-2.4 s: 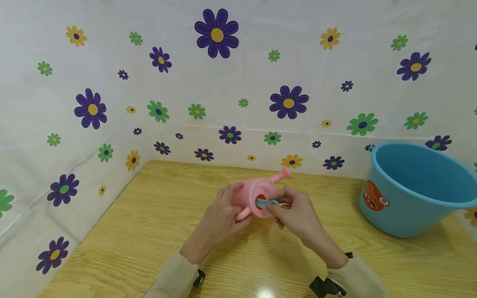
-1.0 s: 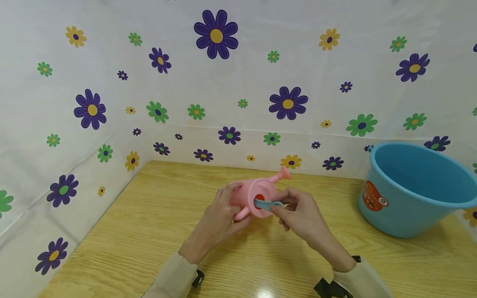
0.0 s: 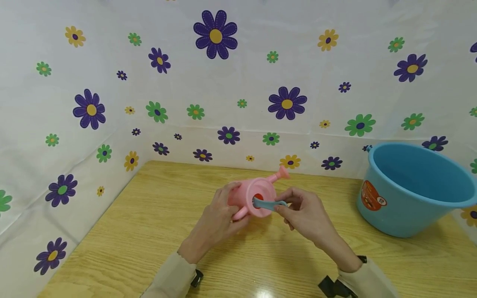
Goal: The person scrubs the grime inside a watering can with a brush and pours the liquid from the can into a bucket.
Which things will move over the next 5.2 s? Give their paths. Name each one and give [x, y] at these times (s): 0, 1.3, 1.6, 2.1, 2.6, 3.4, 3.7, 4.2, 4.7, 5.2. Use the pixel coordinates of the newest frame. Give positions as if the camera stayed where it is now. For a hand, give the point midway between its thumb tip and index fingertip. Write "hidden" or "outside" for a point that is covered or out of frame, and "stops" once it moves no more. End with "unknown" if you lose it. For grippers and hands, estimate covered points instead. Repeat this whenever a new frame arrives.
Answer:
right hand: [265, 202] [255, 200] [257, 201] [262, 201] [266, 201] [258, 204] [257, 204] [258, 204] [264, 204] [266, 207]

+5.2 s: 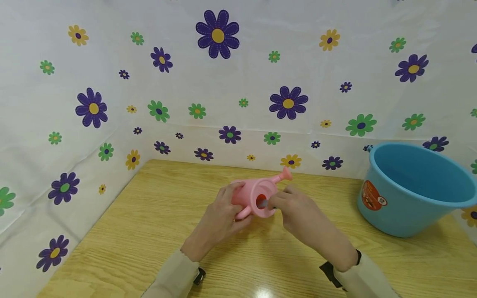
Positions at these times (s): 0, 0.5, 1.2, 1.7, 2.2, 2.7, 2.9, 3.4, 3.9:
right hand: [267, 206] [265, 206] [267, 206] [263, 203] [261, 202] [265, 206] [264, 207] [260, 208] [257, 207]

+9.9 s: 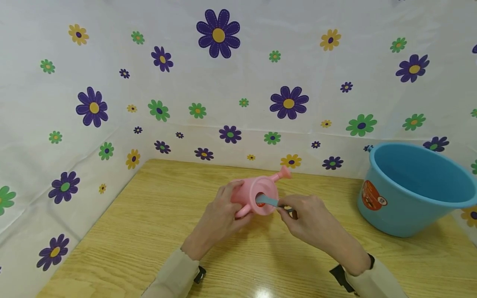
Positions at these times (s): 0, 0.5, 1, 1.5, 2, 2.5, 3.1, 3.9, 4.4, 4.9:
light blue scrub brush: [271, 201] [272, 201] [275, 202] [276, 202] [278, 203] [280, 202] [283, 203] [287, 204] [294, 202] [304, 198]
right hand: [267, 205] [269, 207] [271, 207] [275, 209] [278, 209] [280, 209] [284, 210] [289, 213] [296, 209] [304, 206]

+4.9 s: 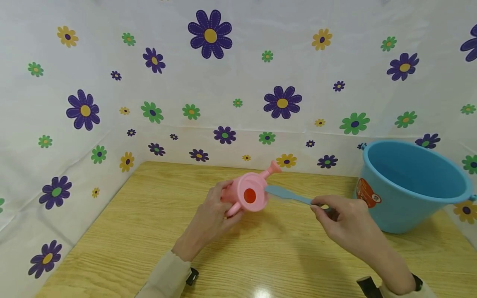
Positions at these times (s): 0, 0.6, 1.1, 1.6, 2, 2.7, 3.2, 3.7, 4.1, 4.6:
light blue scrub brush: [299, 198] [309, 197] [318, 202] [312, 205] [309, 209] [303, 214] [301, 216] [297, 222] stops
right hand: [298, 206] [309, 195] [318, 194] [311, 203] [309, 207] [304, 218] [302, 221] [299, 228] [295, 230] [302, 219]

